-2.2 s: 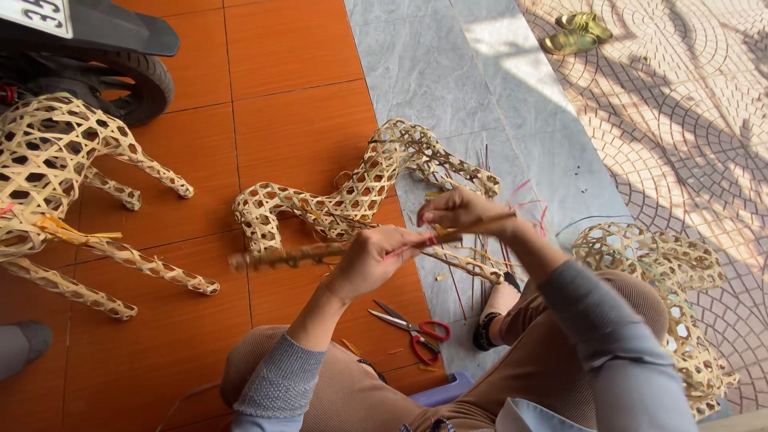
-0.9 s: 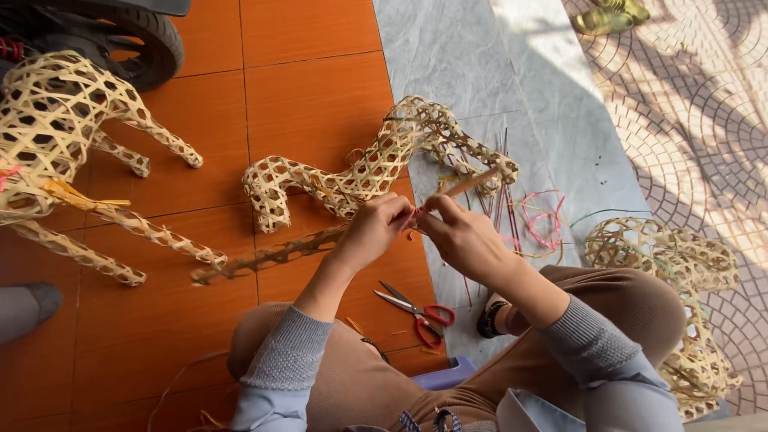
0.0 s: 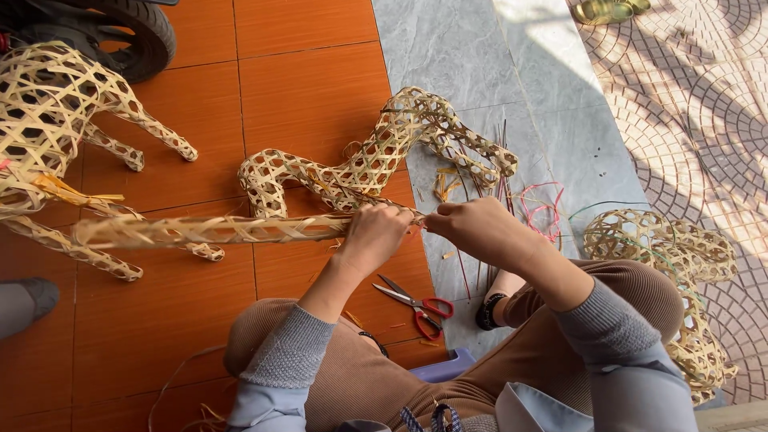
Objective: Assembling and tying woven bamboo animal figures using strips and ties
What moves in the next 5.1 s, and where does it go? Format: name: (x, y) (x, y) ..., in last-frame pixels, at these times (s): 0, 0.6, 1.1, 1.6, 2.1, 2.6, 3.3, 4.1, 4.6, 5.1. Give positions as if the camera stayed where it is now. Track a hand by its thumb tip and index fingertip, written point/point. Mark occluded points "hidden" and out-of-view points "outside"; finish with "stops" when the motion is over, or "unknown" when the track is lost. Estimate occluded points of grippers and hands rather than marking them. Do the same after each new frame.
long woven bamboo tube: (312, 227) (319, 228) (348, 226) (315, 214) (335, 233) (400, 291) (399, 293) (422, 306) (426, 299) (423, 298)
pink plastic tie: (420, 221) (416, 196) (432, 232) (429, 241) (413, 191) (427, 203) (424, 220) (445, 258) (451, 253) (442, 255)
left hand: (410, 228)/(409, 226) (401, 212)/(401, 200) (423, 242)/(425, 232) (407, 249)/(411, 243) (403, 207)/(402, 199) (409, 220)/(412, 223) (413, 216)/(416, 234) (434, 250)/(430, 270) (450, 262)/(441, 265) (446, 261)/(440, 259)
right hand: (433, 226)/(434, 228) (407, 230)/(405, 233) (433, 215)/(423, 226) (439, 216)/(425, 216) (424, 216)/(419, 217) (435, 221)/(436, 224) (435, 225)/(434, 238) (435, 249)/(435, 249) (435, 239)/(433, 242) (436, 244)/(428, 240)

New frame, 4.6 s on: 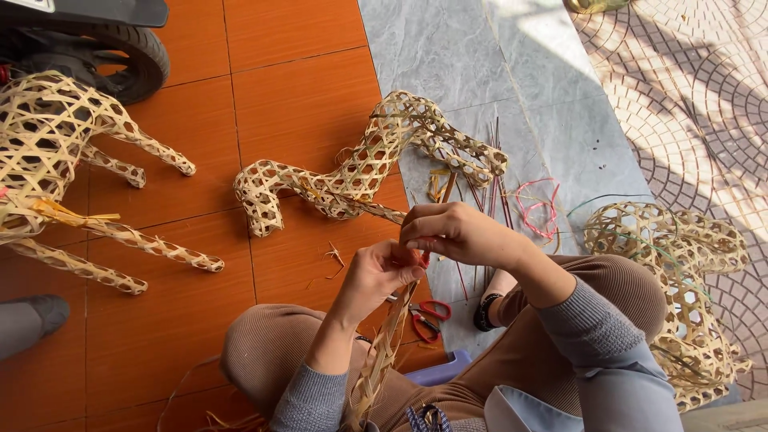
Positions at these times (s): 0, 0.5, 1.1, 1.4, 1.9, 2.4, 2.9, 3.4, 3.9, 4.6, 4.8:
long woven bamboo tube: (400, 306) (398, 304) (386, 308) (381, 308) (382, 303) (385, 302) (385, 300) (380, 310) (384, 300) (384, 293) (408, 267)
pink plastic tie: (424, 259) (416, 260) (384, 257) (396, 246) (407, 243) (408, 239) (406, 246) (403, 242) (404, 246) (407, 220) (462, 138)
left hand: (424, 268)/(417, 271) (421, 266)/(416, 265) (413, 264)/(395, 261) (402, 242)/(396, 247) (392, 254)/(387, 262) (410, 242)/(403, 241) (409, 248)/(402, 243) (399, 240)/(396, 243) (399, 240)/(397, 244) (396, 242)/(400, 240) (411, 234)/(423, 221)
right hand: (404, 246)/(403, 249) (409, 251)/(402, 246) (407, 266)/(408, 266) (405, 245)/(399, 243) (410, 240)/(415, 243) (407, 240)/(406, 242) (407, 239)/(401, 239) (405, 238)/(403, 238) (409, 238)/(407, 242) (411, 222)/(409, 230) (463, 145)/(457, 147)

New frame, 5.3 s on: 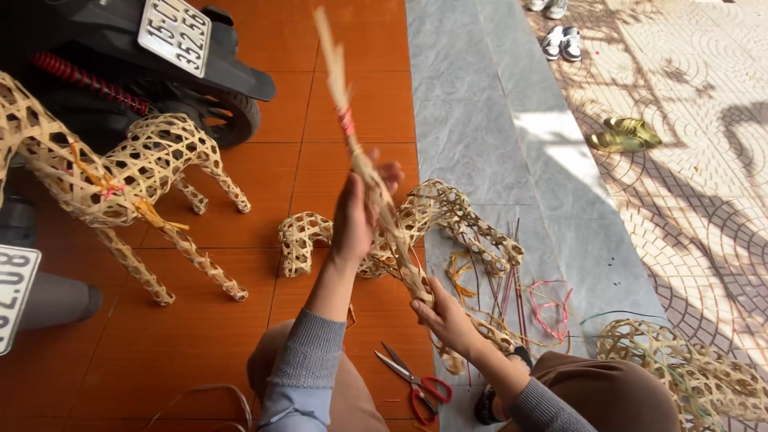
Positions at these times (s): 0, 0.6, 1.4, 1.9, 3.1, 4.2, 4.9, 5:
long woven bamboo tube: (390, 222) (358, 245) (370, 255) (365, 249) (271, 251) (274, 222) (287, 230) (288, 226)
pink plastic tie: (347, 124) (305, 180) (333, 191) (327, 181) hidden hidden hidden hidden
left hand: (356, 173)/(379, 152) (296, 171)/(311, 174) (321, 179)/(338, 186) (308, 182)/(333, 175) (236, 218)/(247, 214) (259, 210)/(270, 202) (291, 209)/(286, 208) (297, 209)/(291, 208)
right hand: (407, 304)/(413, 291) (403, 324)/(403, 309) (394, 333)/(396, 311) (388, 324)/(391, 319) (439, 370)/(441, 373) (434, 360)/(431, 366) (459, 352)/(460, 356) (442, 347)/(440, 351)

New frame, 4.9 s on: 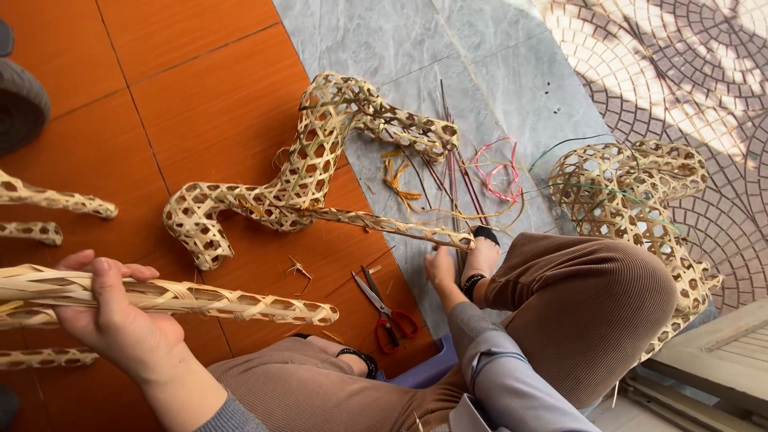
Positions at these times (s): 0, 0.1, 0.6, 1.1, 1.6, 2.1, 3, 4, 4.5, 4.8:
long woven bamboo tube: (120, 292) (116, 287) (108, 309) (114, 296) (116, 273) (115, 296) (176, 247) (170, 250) (168, 249) (162, 246)
orange plastic string: (398, 179) (398, 177) (342, 198) (341, 207) stops
left hand: (103, 262)/(96, 259) (110, 258)/(103, 257) (103, 278)/(105, 280) (119, 266)/(121, 270) (138, 246)/(142, 252) (119, 264)/(125, 267) (163, 218)/(154, 223) (164, 220)/(159, 227) (166, 219)/(160, 226) (168, 220)/(147, 213)
right hand: (428, 255)/(430, 257) (409, 261)/(410, 264) (376, 315)/(391, 319) (455, 238)/(456, 238) (456, 238)/(457, 238) (459, 242)/(473, 245) (480, 216)/(478, 203) (462, 227)/(464, 226) (472, 216)/(477, 212) (470, 218)/(472, 216)

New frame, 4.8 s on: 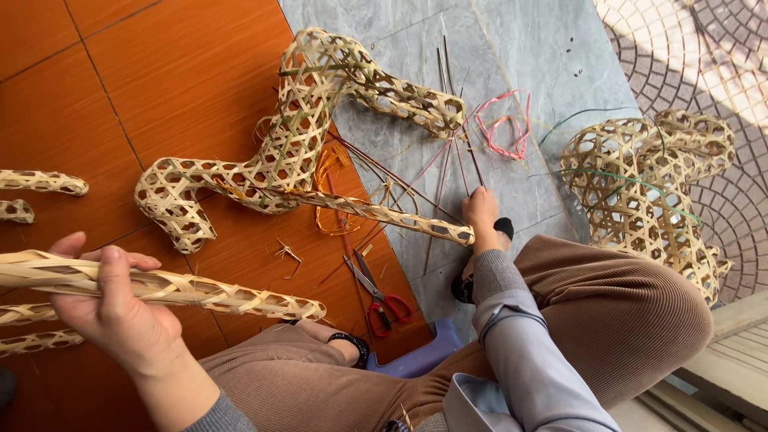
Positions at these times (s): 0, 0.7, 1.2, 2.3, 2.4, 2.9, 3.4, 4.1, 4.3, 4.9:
long woven bamboo tube: (108, 281) (128, 299) (96, 305) (313, 250) (309, 250) (221, 315) (220, 298) (200, 300) (201, 295) (218, 283)
pink plastic tie: hidden (9, 235) outside (381, 190) (369, 190) (78, 218) (68, 218) outside (3, 202) (36, 200)
thin red bamboo stick: (473, 162) (426, 163) (308, 166) (301, 226) (339, 201) (356, 255) (367, 159) (299, 208) (301, 205) (310, 202)
left hand: (112, 250)/(86, 241) (196, 284)/(182, 272) (165, 270)/(155, 274) (317, 243)/(310, 249) (319, 253)/(308, 259) (231, 281)/(239, 282) (217, 272)/(231, 241) (103, 295)/(157, 273) (119, 290)/(149, 232) (163, 295)/(176, 242)
right hand: (473, 198)/(475, 196) (447, 197)/(439, 188) (357, 226)/(351, 220) (331, 245)/(347, 252) (327, 257)/(342, 258) (315, 297)/(302, 279) (336, 264)/(323, 257) (306, 331)/(276, 307) (303, 330)/(274, 305) (311, 311)/(292, 292)

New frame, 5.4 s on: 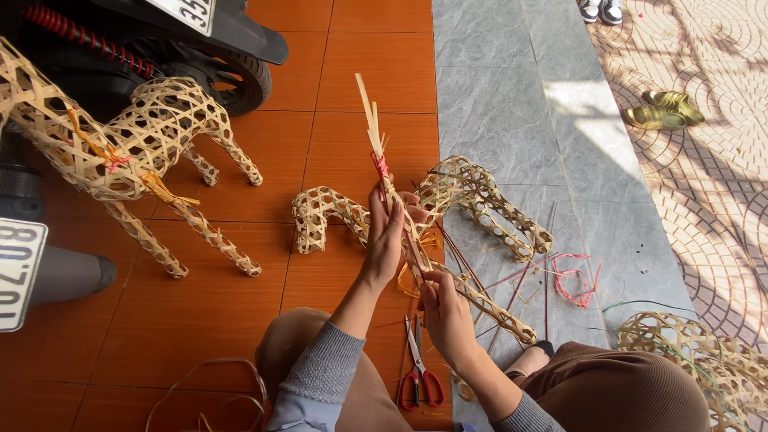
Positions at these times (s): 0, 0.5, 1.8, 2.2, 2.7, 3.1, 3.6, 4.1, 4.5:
long woven bamboo tube: (408, 240) (409, 242) (399, 244) (398, 245) (400, 248) (399, 249) (399, 262) (419, 269) (409, 271)
pink plastic tie: (380, 166) (388, 171) (379, 172) (377, 172) (382, 173) (378, 175) (386, 181) (407, 188) (389, 194)
thin red bamboo stick: (414, 248) (414, 254) (410, 259) (410, 261) (411, 265) (406, 264) (408, 269) (422, 273) (410, 278)
left hand: (397, 206)/(399, 181) (395, 203)/(405, 184) (381, 197)/(395, 176) (385, 199)/(394, 177) (389, 200)/(398, 185) (390, 202)/(397, 189) (393, 203)/(391, 172) (414, 216)/(415, 190) (397, 202)/(404, 202)
right hand: (428, 286)/(426, 280) (426, 290)/(424, 285) (420, 299)/(417, 281) (424, 301)/(417, 285) (417, 302)/(424, 311) (412, 302)/(411, 313) (412, 307)/(411, 311) (420, 295)/(420, 306) (413, 304)/(411, 311)

